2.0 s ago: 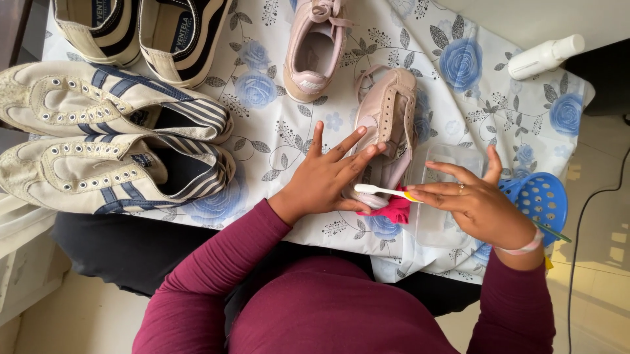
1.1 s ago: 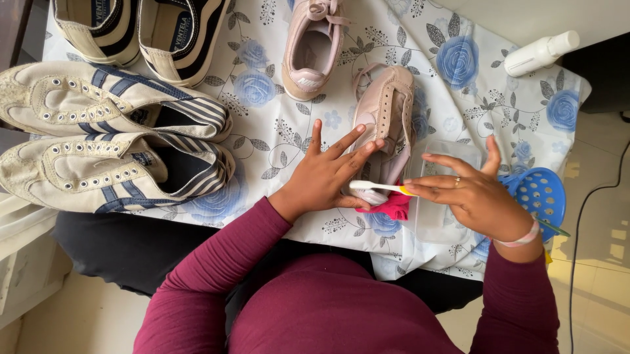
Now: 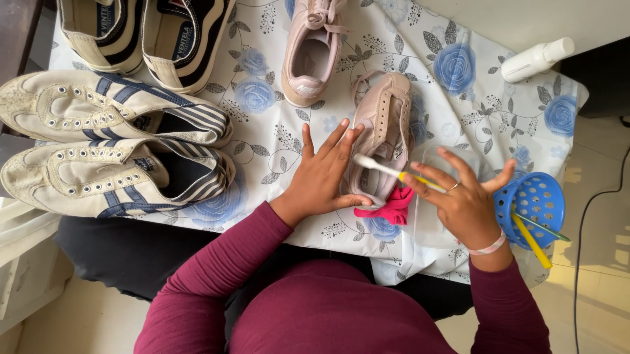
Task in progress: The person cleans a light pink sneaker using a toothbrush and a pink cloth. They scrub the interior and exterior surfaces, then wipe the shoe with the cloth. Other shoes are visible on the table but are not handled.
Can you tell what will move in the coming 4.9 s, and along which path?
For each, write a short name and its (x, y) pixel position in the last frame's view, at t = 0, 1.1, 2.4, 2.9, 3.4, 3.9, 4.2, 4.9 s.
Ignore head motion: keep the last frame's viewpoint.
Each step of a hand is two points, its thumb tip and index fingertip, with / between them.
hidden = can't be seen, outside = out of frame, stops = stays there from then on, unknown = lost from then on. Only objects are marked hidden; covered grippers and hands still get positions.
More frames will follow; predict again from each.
right hand: (437, 184)/(404, 178) (434, 187)/(407, 175) (437, 185)/(409, 175) (419, 200)/(399, 183) (425, 197)/(411, 174) (429, 198)/(408, 179) (429, 198)/(407, 181) (440, 193)/(416, 177)

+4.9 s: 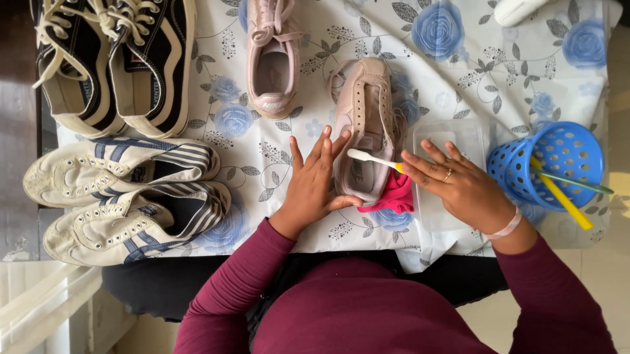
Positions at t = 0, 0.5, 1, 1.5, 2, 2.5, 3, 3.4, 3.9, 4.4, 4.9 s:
white and yellow toothbrush: (389, 163) (378, 183) (463, 159) (465, 167) (457, 182) (477, 168) (402, 163) (398, 156) (395, 160) (385, 164) (390, 160)
left hand: (365, 207)/(330, 137) (368, 207)/(330, 136) (407, 215)/(406, 178) (443, 219)/(443, 197) (442, 219)/(439, 200) (439, 223)/(445, 204) (379, 199)/(342, 149) (380, 203)/(357, 151) (379, 202)/(358, 154) (376, 204)/(356, 163) (374, 205)/(336, 152)
right hand: (435, 174)/(402, 164) (435, 190)/(391, 185) (508, 189)/(483, 167) (504, 208)/(478, 176) (504, 222)/(472, 189) (517, 219)/(493, 178) (445, 186)/(416, 174) (441, 177)/(410, 164) (435, 181)/(405, 170) (423, 183)/(392, 172) (426, 175)/(400, 167)

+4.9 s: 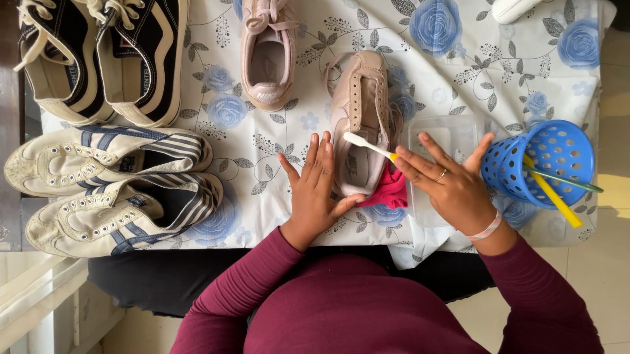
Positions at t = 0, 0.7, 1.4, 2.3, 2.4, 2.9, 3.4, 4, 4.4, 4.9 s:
white and yellow toothbrush: (384, 152) (377, 162) (380, 175) (378, 174) (380, 175) (382, 169) (385, 179) (385, 182) (399, 180) (398, 181)
right hand: (419, 168)/(394, 159) (411, 182)/(386, 170) (428, 178)/(389, 181) (422, 179)/(389, 182) (426, 179)/(392, 181) (428, 174)/(393, 174) (440, 182)/(401, 179) (446, 183)/(401, 181) (459, 183)/(421, 179) (456, 185)/(418, 179)

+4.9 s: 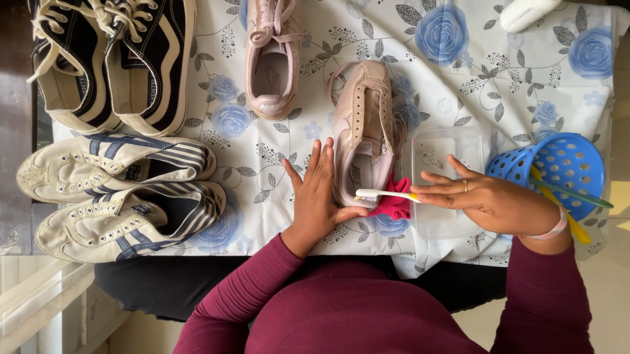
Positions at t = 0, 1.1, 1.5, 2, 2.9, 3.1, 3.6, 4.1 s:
white and yellow toothbrush: (398, 195) (379, 180) (377, 185) (391, 166) (381, 178) (383, 184) (381, 179) (378, 195)
right hand: (457, 200)/(417, 194) (436, 192)/(393, 188) (437, 195)/(393, 192) (450, 178)/(405, 176) (439, 190)/(395, 186) (453, 193)/(399, 189) (441, 189)/(395, 186) (444, 201)/(392, 201)

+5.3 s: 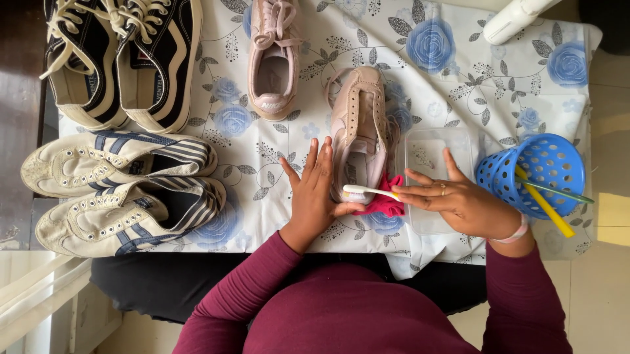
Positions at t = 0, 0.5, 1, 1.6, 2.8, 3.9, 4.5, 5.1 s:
white and yellow toothbrush: (383, 193) (399, 199) (390, 197) (396, 199) (455, 176) (449, 208) (400, 200) (410, 199)
left hand: (368, 211)/(327, 149) (368, 211)/(327, 149) (368, 211)/(328, 149) (368, 210)/(328, 150) (434, 220)/(422, 177) (411, 211)/(374, 161) (392, 211)/(343, 151) (390, 210)/(340, 152)
right hand: (434, 199)/(400, 197) (452, 207)/(419, 203) (446, 201)/(408, 201) (448, 207)/(413, 204) (478, 213)/(461, 187) (482, 231)/(472, 218) (447, 204)/(418, 205) (461, 207)/(432, 204)

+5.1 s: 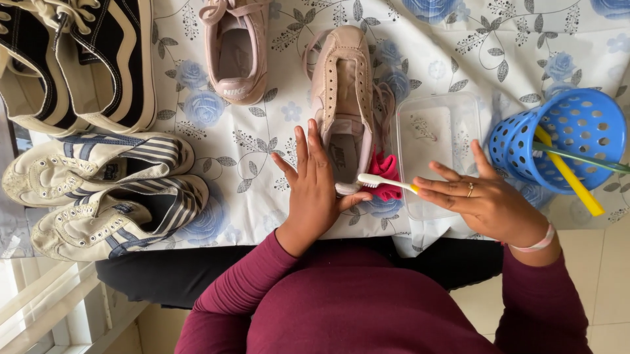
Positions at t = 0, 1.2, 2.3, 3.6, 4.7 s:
white and yellow toothbrush: (399, 184) (393, 187) (391, 183) (388, 184) (370, 179)
left hand: (377, 197)/(313, 139) (377, 199)/(315, 141) (375, 202)/(311, 142) (368, 210)/(323, 132) (365, 205)/(318, 123)
right hand: (458, 189)/(421, 191) (446, 195)/(414, 193) (447, 189)/(414, 187) (446, 188)/(410, 192) (421, 186)/(387, 186)

